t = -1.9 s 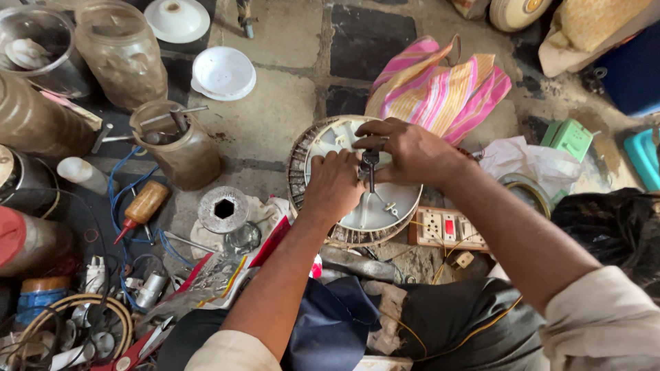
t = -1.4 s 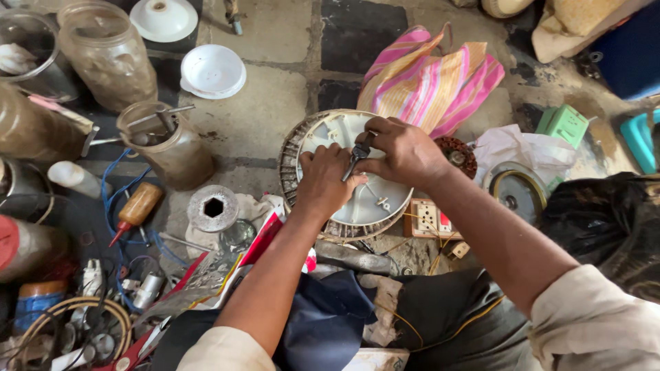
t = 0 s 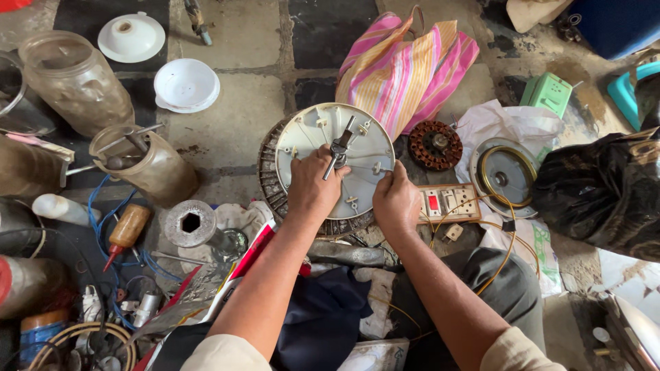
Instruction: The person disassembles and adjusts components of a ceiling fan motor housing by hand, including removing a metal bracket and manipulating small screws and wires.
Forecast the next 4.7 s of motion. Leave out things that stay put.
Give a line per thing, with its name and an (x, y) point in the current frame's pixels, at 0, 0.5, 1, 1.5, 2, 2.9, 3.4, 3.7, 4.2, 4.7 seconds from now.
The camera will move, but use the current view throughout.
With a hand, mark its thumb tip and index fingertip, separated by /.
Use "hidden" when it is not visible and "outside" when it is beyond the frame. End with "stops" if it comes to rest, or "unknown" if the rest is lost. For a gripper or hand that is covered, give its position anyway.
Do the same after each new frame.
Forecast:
left hand: (349, 169)/(330, 157) (355, 172)/(334, 164) (339, 167)/(330, 169) (353, 174)/(332, 155) (353, 172)/(331, 159) (352, 173)/(332, 160) (353, 174)/(330, 171) (354, 174)/(332, 172) (346, 172)/(329, 164) (353, 170)/(332, 164)
right hand: (390, 174)/(396, 163) (344, 162)/(341, 126) (324, 156)/(353, 151) (329, 154)/(334, 136) (329, 151)/(329, 139) (328, 149)/(325, 138) (326, 152)/(323, 139) (326, 152)/(320, 137) (322, 141)/(329, 123) (319, 139)/(314, 119)

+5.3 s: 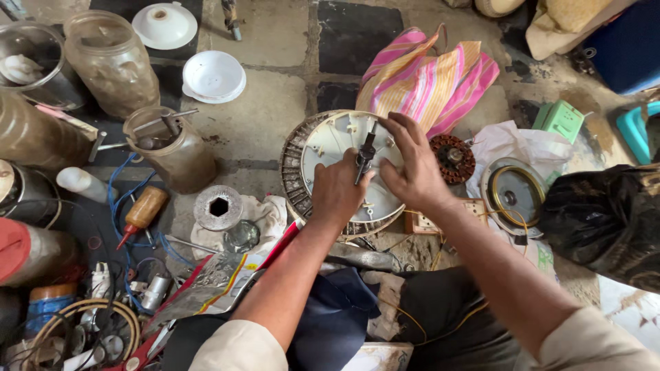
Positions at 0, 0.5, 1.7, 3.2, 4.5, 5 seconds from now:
left hand: (373, 175)/(356, 158) (371, 176)/(351, 163) (361, 172)/(346, 164) (354, 181)/(350, 166) (362, 177)/(347, 165) (369, 186)/(352, 173)
right hand: (383, 161)/(383, 114) (365, 170)/(366, 141) (340, 153)/(363, 142) (392, 158)/(384, 149) (352, 173)/(362, 138) (374, 173)/(344, 155)

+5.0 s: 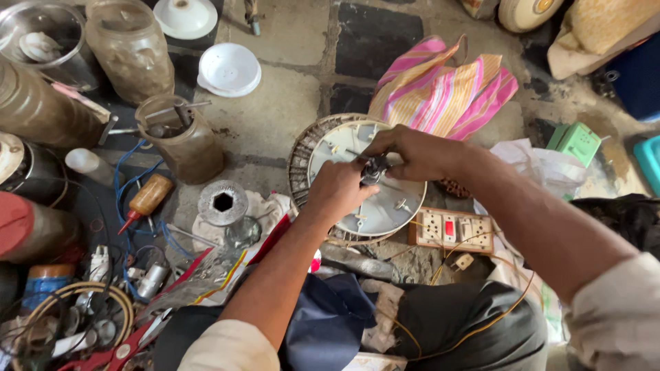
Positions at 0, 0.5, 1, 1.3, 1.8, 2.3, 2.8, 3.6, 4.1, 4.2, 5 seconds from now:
left hand: (378, 190)/(362, 175) (374, 186)/(358, 174) (362, 174)/(357, 180) (374, 186)/(360, 171) (371, 187)/(360, 163) (374, 192)/(363, 173) (373, 189)/(360, 171) (360, 180)/(358, 179) (355, 179)/(357, 182) (356, 179)/(358, 180) (370, 187)/(358, 167)
right hand: (385, 177)/(357, 157) (416, 191)/(400, 183) (408, 161)/(388, 156) (390, 138)/(374, 146) (390, 158)/(389, 135) (383, 176)/(353, 152) (427, 170)/(419, 157) (404, 157)/(384, 152) (404, 156)/(384, 150) (403, 156)/(384, 152) (396, 167)/(388, 163)

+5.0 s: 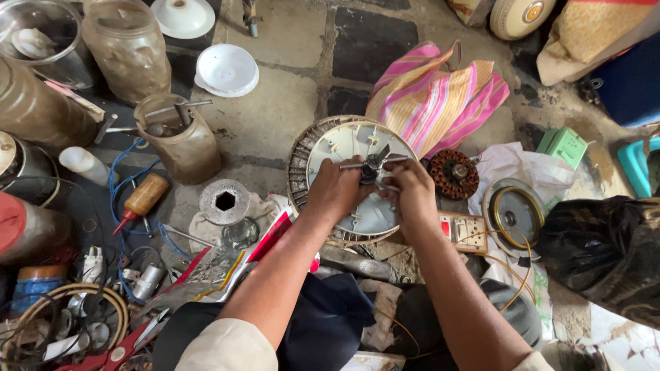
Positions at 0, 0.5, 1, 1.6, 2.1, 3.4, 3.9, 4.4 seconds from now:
right hand: (398, 169)/(391, 165) (372, 189)/(379, 170) (375, 189)/(378, 170) (378, 190)/(378, 174) (389, 188)/(383, 161) (400, 189)/(411, 157) stops

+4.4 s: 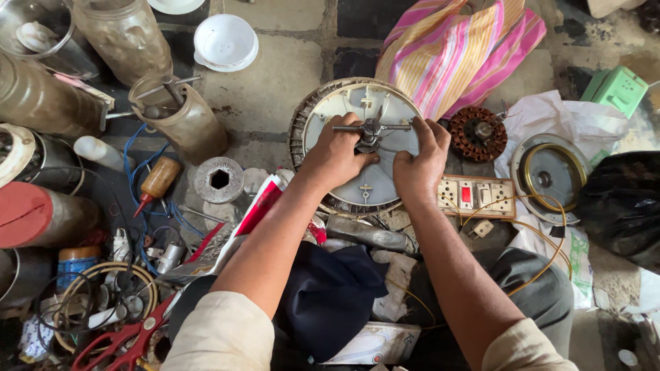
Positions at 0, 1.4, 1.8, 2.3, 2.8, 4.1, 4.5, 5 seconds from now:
round white fan motor cover: (364, 145) (370, 148) (373, 151) (379, 150) (378, 148) (389, 158) (364, 146) (366, 146)
metal T-handle bearing puller: (370, 129) (379, 129) (383, 134) (389, 128) (400, 134) (408, 155) (383, 147) (381, 141)
left hand: (378, 161)/(366, 133) (375, 145)/(369, 148) (368, 149)/(374, 136) (378, 151)/(373, 137) (374, 146)/(380, 145) (381, 139)/(366, 97) (373, 146)/(364, 93) (373, 145)/(375, 103)
right hand: (411, 156)/(416, 119) (412, 128)/(389, 115) (410, 117)/(388, 123) (404, 115)/(380, 120) (403, 120)/(401, 116) (398, 129)/(410, 137) (367, 133)/(381, 134) (355, 143)/(367, 135)

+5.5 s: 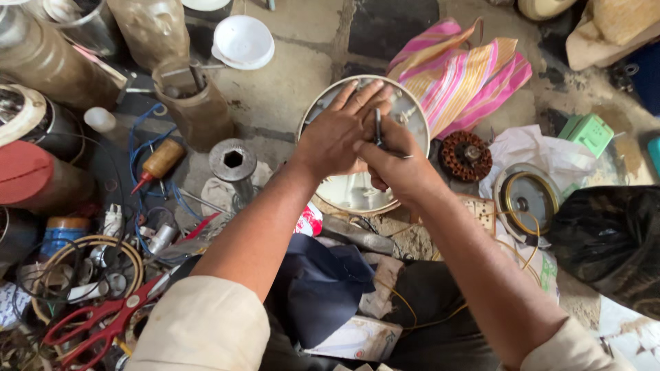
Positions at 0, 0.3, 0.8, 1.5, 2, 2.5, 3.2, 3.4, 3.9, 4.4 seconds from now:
round white fan motor cover: (364, 144) (367, 149) (379, 153) (374, 149) (374, 155) (372, 150) (374, 151) (377, 152) (364, 129) (373, 136)
metal T-handle bearing puller: (377, 136) (381, 137) (389, 145) (396, 154) (392, 152) (392, 159) (391, 161) (388, 151) (387, 134) (395, 140)
left hand: (372, 159)/(387, 101) (372, 151)/(401, 105) (395, 135)/(383, 98) (390, 146)/(396, 120) (393, 143)/(395, 113) (387, 150)/(394, 118) (384, 142)/(391, 114) (384, 147)/(398, 117) (358, 125)/(350, 77) (168, 98)/(205, 109)
right hand: (357, 146)/(364, 139) (363, 129)/(368, 133) (400, 117)/(395, 118) (404, 129)/(399, 132) (397, 131)/(398, 132) (391, 144)/(395, 125) (381, 152)/(386, 126) (376, 164)/(377, 134) (400, 118)/(396, 108) (404, 123)/(401, 109)

